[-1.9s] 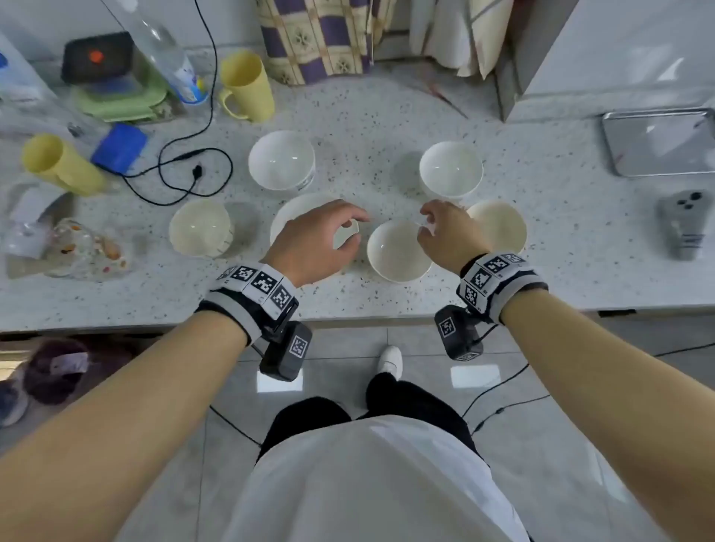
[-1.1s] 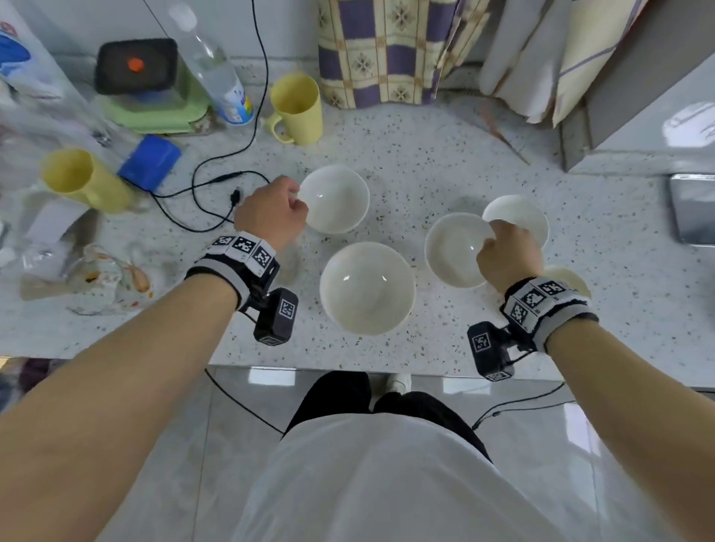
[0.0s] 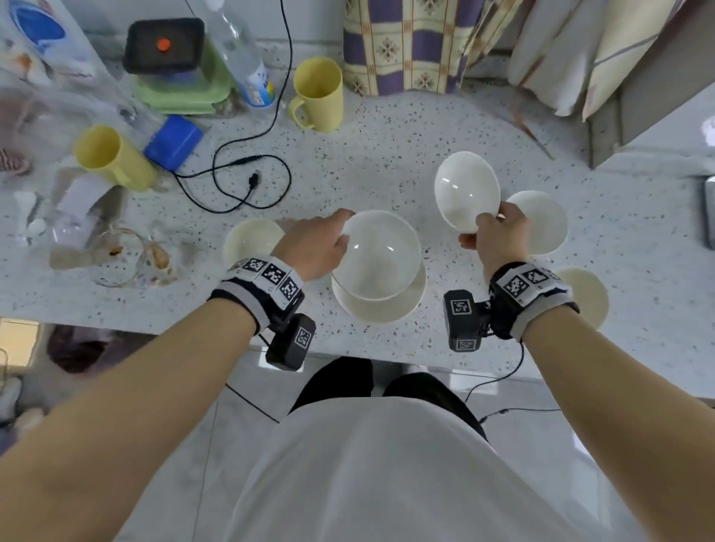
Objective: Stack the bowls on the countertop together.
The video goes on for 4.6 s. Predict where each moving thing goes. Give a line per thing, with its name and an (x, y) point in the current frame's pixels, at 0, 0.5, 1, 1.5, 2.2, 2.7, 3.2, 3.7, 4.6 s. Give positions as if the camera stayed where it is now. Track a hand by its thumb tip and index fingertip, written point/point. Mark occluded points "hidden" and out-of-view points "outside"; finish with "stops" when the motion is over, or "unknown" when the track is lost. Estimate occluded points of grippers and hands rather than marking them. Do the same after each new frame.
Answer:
white bowl: (377, 255) (384, 273) (382, 299) stops
white bowl: (467, 192) (431, 221) (388, 274) (376, 274) (379, 287) (382, 296) stops
white bowl: (538, 221) (538, 221) (538, 221) (538, 221) (538, 221) (535, 223) (526, 210) (399, 234) (377, 296)
cream striped bowl: (583, 296) (583, 296) (583, 296) (583, 296) (583, 296) (569, 298) (581, 283) (485, 221) (378, 271)
left hand: (345, 233)/(347, 213) (346, 262)/(345, 236) (340, 268)/(340, 237) (336, 246)/(337, 232) (469, 237)/(476, 225) (516, 235)/(490, 223) (488, 212)/(478, 207) (359, 222)/(356, 206) (339, 259)/(346, 251)
right hand: (485, 219)/(483, 206) (461, 228)/(457, 213) (415, 250)/(405, 235) (398, 253)/(394, 241) (525, 257)/(519, 247) (596, 306)/(602, 302) (606, 294)/(601, 305) (503, 242)/(489, 244) (412, 244)/(403, 224)

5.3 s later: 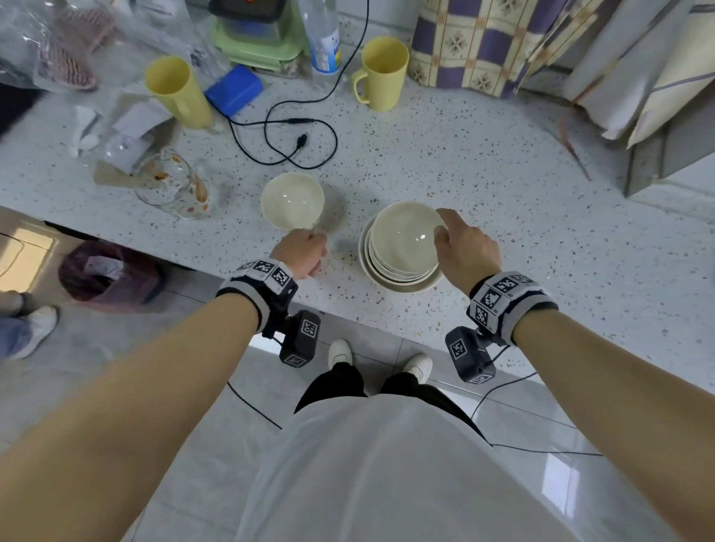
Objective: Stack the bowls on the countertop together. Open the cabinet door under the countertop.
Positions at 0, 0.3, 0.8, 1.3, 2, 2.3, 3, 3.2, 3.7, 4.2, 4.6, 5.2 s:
cream striped bowl: (407, 238) (407, 238) (407, 256) stops
cream striped bowl: (293, 202) (291, 202) (383, 179) (415, 229) (415, 227) (415, 225) (413, 228) (414, 228) stops
left hand: (324, 235)/(326, 254) (291, 231)/(297, 240) (350, 187)/(358, 187) (389, 214)/(389, 215) (402, 276)/(394, 210) (408, 275)/(395, 212) (409, 279)/(393, 214) (406, 279)/(395, 214) (378, 277)/(372, 217) (291, 327)/(306, 298) (252, 329)/(269, 294) (251, 318)/(269, 288)
right hand: (443, 226)/(441, 212) (445, 226)/(446, 215) (473, 201)/(456, 201) (450, 234)/(445, 206) (451, 229)/(445, 203) (453, 226)/(445, 199) (450, 229)/(444, 203) (449, 229)/(446, 207) (481, 258)/(472, 253) (408, 335)/(402, 327) (332, 351)/(327, 350) (308, 320)/(306, 323)

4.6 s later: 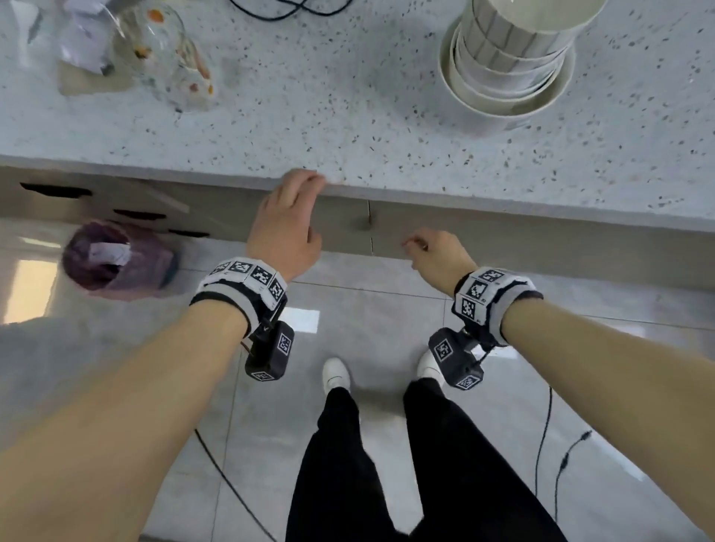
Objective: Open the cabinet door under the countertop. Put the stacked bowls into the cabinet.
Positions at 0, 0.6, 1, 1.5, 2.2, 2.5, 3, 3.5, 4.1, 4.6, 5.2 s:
large white bowl: (505, 110) (505, 110) (505, 110) (505, 110) (505, 110) (505, 110) (505, 110) (502, 123) (512, 268) (452, 370) (457, 253)
white bowl: (505, 91) (505, 91) (505, 91) (505, 91) (505, 91) (505, 91) (505, 91) (508, 104) (522, 259) (455, 368) (459, 250)
white bowl: (507, 79) (507, 79) (507, 79) (507, 79) (507, 79) (507, 79) (507, 79) (510, 96) (525, 253) (457, 365) (459, 247)
white bowl: (511, 68) (511, 68) (511, 68) (511, 68) (511, 68) (511, 68) (511, 68) (512, 87) (528, 248) (458, 363) (460, 243)
cream striped bowl: (517, 50) (517, 50) (517, 50) (517, 50) (517, 50) (517, 50) (517, 50) (513, 79) (528, 241) (459, 358) (462, 237)
cream striped bowl: (534, 16) (534, 16) (534, 16) (534, 16) (534, 16) (534, 16) (534, 16) (519, 11) (540, 171) (465, 313) (469, 208)
gray-brown cabinet door: (492, 237) (486, 233) (516, 271) (534, 319) (583, 352) stops
left hand: (308, 233)/(320, 182) (301, 226)/(317, 179) (316, 235)/(315, 178) (339, 242)/(320, 180) (371, 249)/(367, 178) (386, 198)/(375, 107) (469, 109)/(433, 28) (505, 102)/(465, 34) (509, 258)/(480, 161) (439, 362)/(434, 293) (457, 249)/(441, 206)
right hand: (413, 243)/(402, 247) (361, 234)/(359, 239) (382, 319)/(393, 336) (520, 445)/(542, 436) (585, 421)/(624, 384) (619, 248)/(653, 190) (600, 37)/(584, 18) (555, 18)/(551, 12) (582, 182)/(572, 185) (496, 309)/(484, 309) (491, 210)/(483, 206)

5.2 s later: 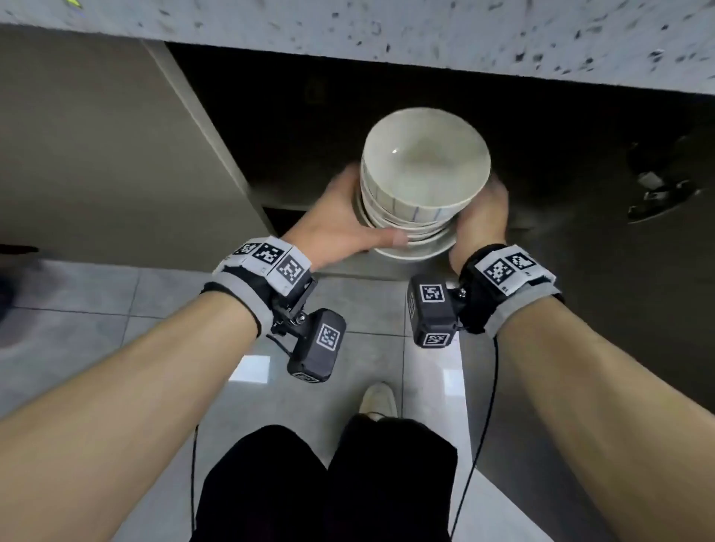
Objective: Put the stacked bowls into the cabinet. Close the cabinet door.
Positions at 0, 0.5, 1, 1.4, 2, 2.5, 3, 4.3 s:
large white bowl: (411, 249) (403, 204) (396, 184) (404, 169) (404, 169) (404, 169) (404, 169) hidden
white bowl: (412, 239) (403, 193) (397, 169) (409, 144) (409, 144) hidden hidden hidden
white bowl: (413, 232) (404, 185) (397, 161) (410, 136) (410, 136) hidden hidden hidden
white bowl: (414, 226) (405, 176) (398, 154) (410, 128) (410, 128) hidden hidden hidden
cream striped bowl: (417, 218) (407, 167) (400, 147) (404, 134) hidden hidden hidden hidden
cream striped bowl: (426, 162) (415, 123) (403, 137) hidden hidden hidden hidden hidden
gray-brown cabinet door: (603, 324) (603, 324) (603, 324) (603, 324) (660, 391) (672, 427) (550, 366) (561, 183)
left hand: (408, 238)/(377, 166) (400, 190)/(381, 145) (391, 187)/(350, 131) (386, 242)/(365, 164) (143, 173)/outside (194, 154)/outside (92, 34)/outside (165, 135)/(241, 101)
right hand: (466, 167)/(450, 165) (453, 147)/(443, 147) (450, 157)/(446, 164) (467, 208)/(450, 192) outside outside outside (542, 70)/(505, 99)

